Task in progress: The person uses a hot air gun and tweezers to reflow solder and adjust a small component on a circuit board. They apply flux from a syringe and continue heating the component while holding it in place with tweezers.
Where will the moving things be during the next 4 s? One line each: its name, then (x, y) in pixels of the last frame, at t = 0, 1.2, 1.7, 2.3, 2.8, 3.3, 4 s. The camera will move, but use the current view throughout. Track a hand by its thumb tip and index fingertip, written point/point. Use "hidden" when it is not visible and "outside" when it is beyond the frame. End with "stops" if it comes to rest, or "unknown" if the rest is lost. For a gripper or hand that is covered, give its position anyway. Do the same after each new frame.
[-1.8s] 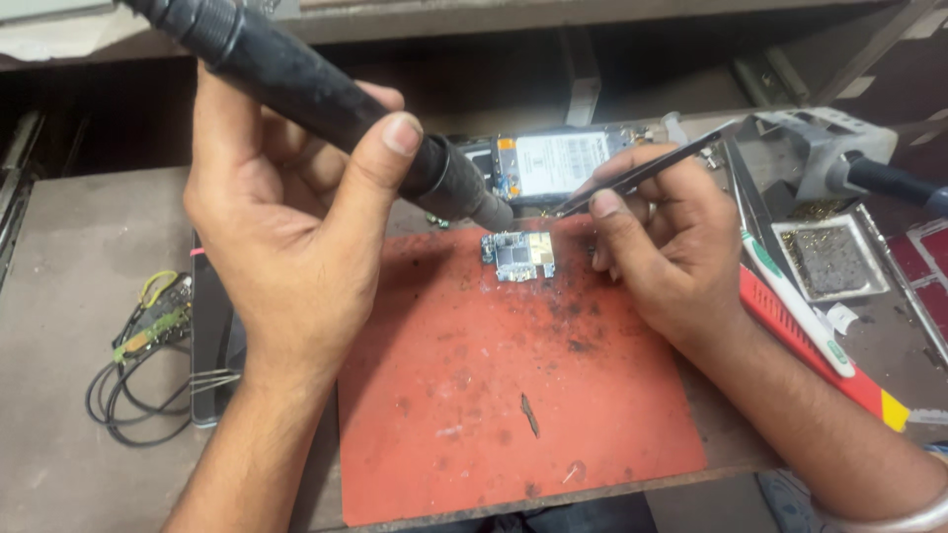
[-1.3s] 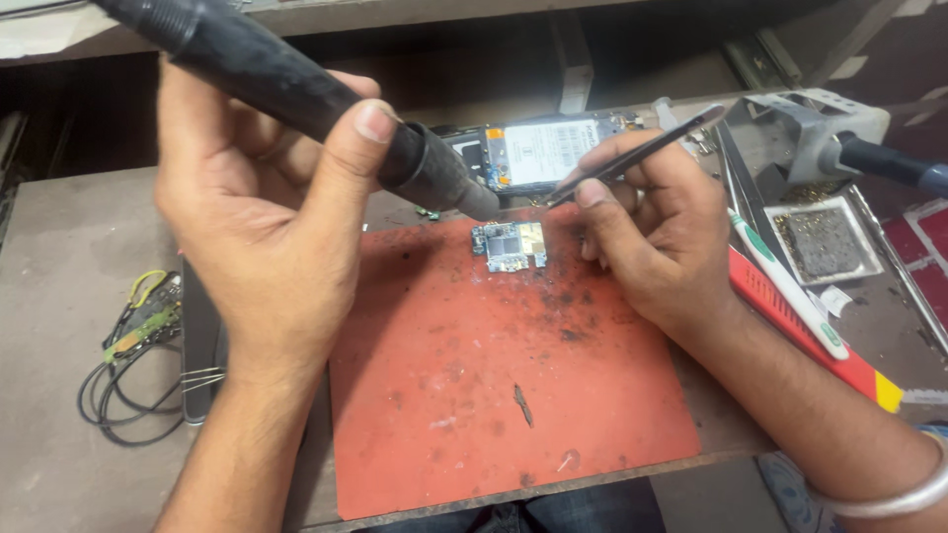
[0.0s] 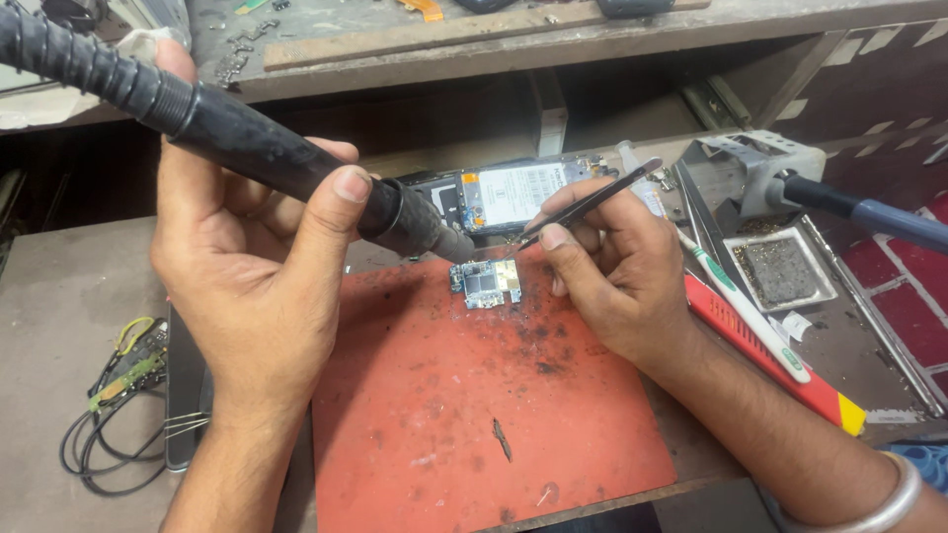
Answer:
black hot air gun: (296, 166) (298, 174) (311, 182) (320, 188) (331, 187) (312, 185) (317, 183)
left hand: (348, 171)/(177, 57) (362, 180)/(258, 98) (358, 171)/(265, 117) (367, 185)/(280, 130) (377, 190)/(290, 137) (363, 184)/(270, 133) (369, 180)/(262, 117)

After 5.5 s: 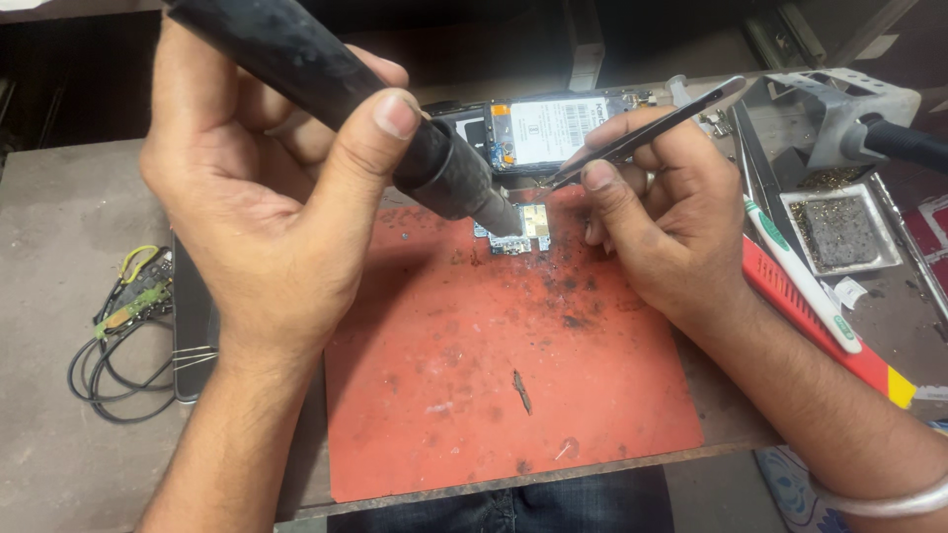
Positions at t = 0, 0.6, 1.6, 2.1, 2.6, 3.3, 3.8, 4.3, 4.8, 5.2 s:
black hot air gun: (338, 95) (340, 89) (358, 92) (356, 88) (358, 87) (358, 90) (358, 93) (357, 93) (369, 94) (364, 96)
metal tweezers: (646, 133) (733, 92) (715, 167) (711, 177) (712, 173) (719, 169) (704, 174) (711, 161) (698, 131) (687, 146)
left hand: (396, 99)/(298, 7) (402, 92)/(296, 12) (413, 86)/(320, 2) (410, 97)/(326, 28) (408, 99)/(331, 39) (407, 100)/(328, 40) (408, 99)/(324, 39) (411, 98)/(318, 24) (426, 98)/(337, 27) (419, 101)/outside
right hand: (593, 171)/(595, 141) (684, 106)/(683, 89) (679, 193)/(688, 159) (673, 198)/(681, 173) (670, 197)/(680, 171) (681, 192)/(693, 161) (661, 195)/(670, 168) (673, 184)/(682, 153) (670, 160)/(671, 128) (656, 173)/(652, 149)

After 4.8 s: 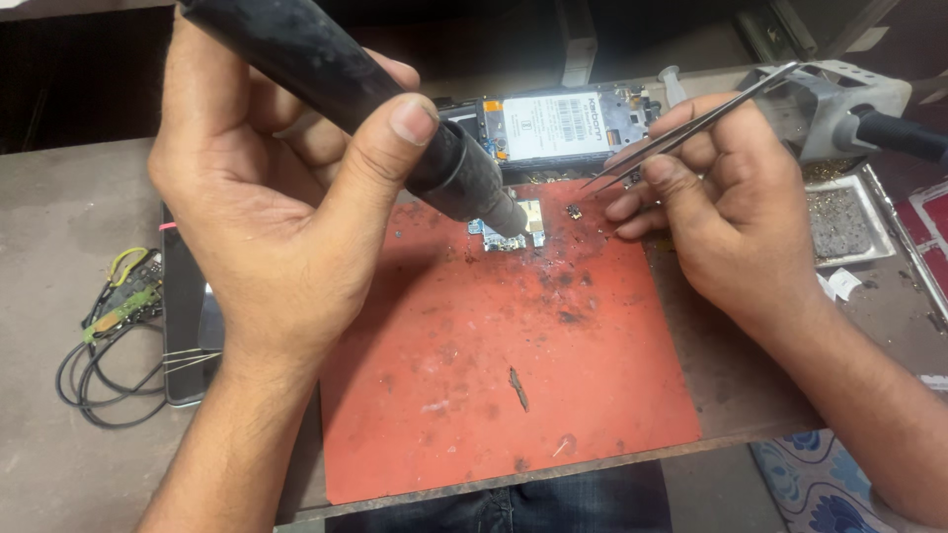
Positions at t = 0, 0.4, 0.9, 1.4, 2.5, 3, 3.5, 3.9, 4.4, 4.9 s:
metal tweezers: (689, 129) (678, 144) (676, 146) (673, 146) (657, 160) (636, 185) (628, 195) (622, 201) stops
tiny electronic component: (575, 212) (575, 212) (575, 212) (575, 212) (546, 222) (531, 231) (526, 239) stops
left hand: (414, 99)/(321, 27) (407, 102)/outside (407, 104)/(312, 17) (404, 100)/(305, 4) (410, 105)/(319, 23) (422, 110)/(338, 32) (409, 112)/(330, 52) (412, 101)/(329, 34) (413, 105)/(330, 39) (406, 114)/(325, 46)
right hand: (661, 158)/(662, 126) (648, 171)/(644, 147) (643, 175)/(637, 150) (643, 173)/(635, 149) (617, 190)/(620, 161) (591, 212)/(598, 186) (584, 220)/(591, 194) (575, 224)/(589, 200) stops

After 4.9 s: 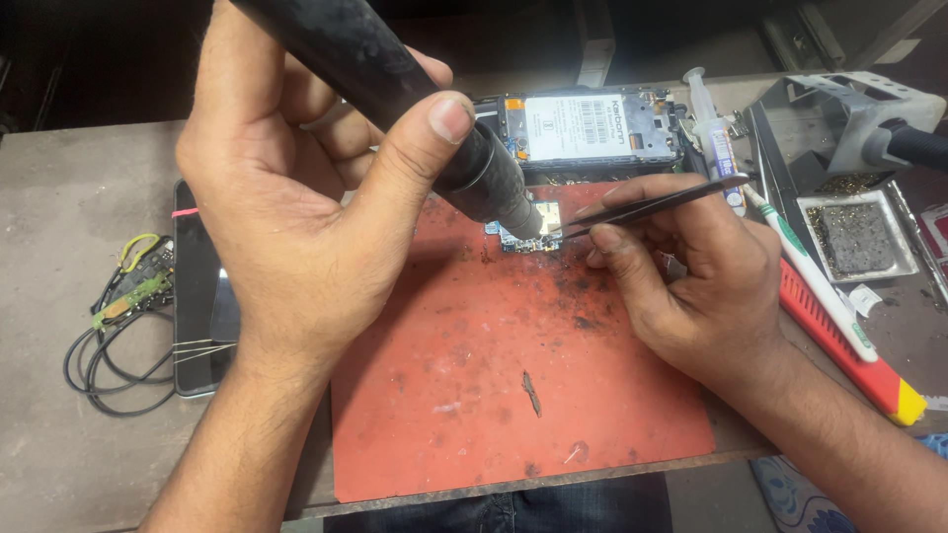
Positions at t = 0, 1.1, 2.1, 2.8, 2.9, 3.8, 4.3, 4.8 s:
left hand: (445, 103)/(366, 29) (456, 100)/(376, 24) (451, 101)/(370, 17) (454, 101)/(372, 15) (456, 96)/(374, 10) (456, 94)/(372, 28) (451, 101)/(368, 6) (451, 97)/(368, 11)

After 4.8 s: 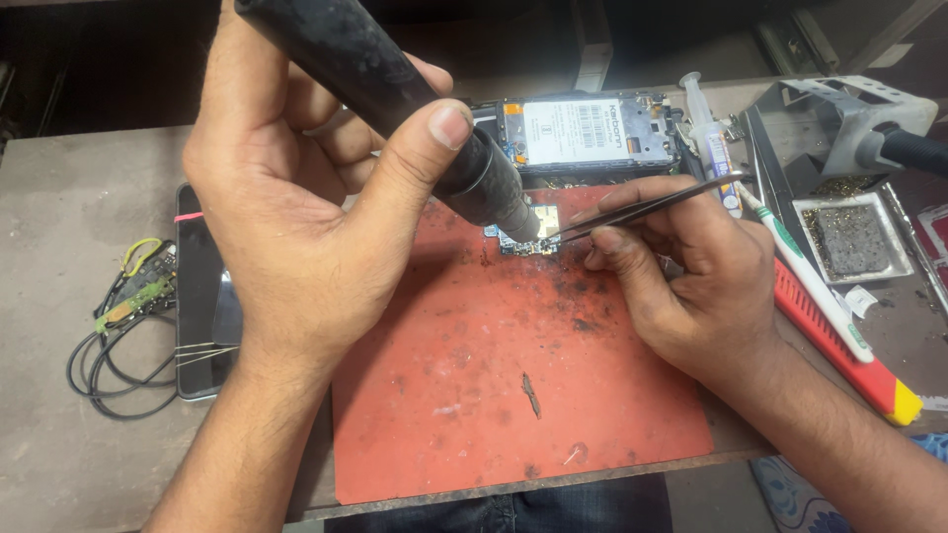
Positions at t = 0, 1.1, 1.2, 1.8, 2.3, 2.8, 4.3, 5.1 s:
left hand: (448, 103)/(367, 20) (452, 107)/(369, 40) (454, 101)/(370, 36) (448, 103)/(368, 21) (448, 107)/(370, 27) (456, 108)/(375, 14) (454, 105)/(371, 12) (455, 113)/(368, 16)

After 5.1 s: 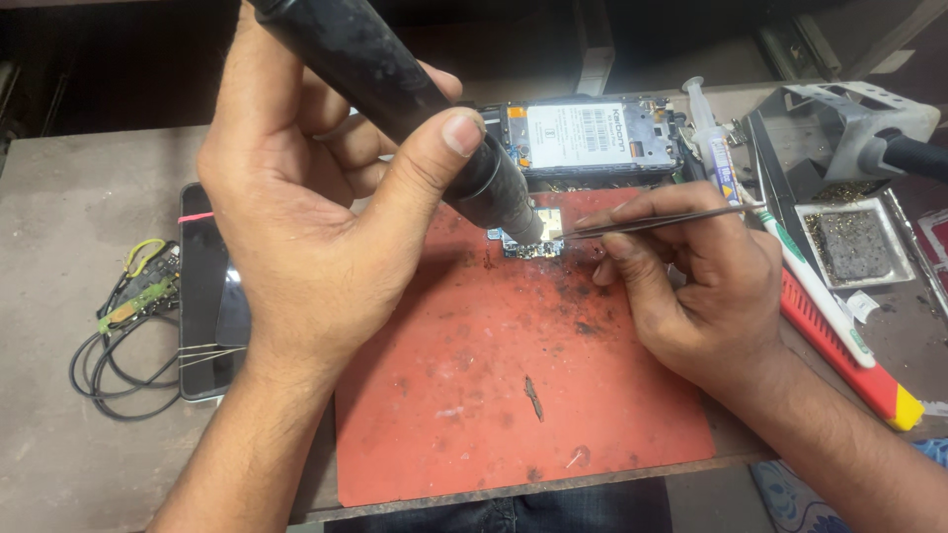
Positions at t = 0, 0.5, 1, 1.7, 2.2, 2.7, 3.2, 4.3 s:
metal tweezers: (659, 221) (659, 219) (658, 221) (658, 220) (656, 221) (657, 220) (654, 227) (665, 201)
left hand: (462, 116)/(376, 19) (471, 115)/(393, 33) (473, 113)/(392, 45) (471, 126)/(392, 31) (470, 122)/(393, 35) (473, 122)/(394, 25) (470, 126)/(394, 40) (493, 132)/outside

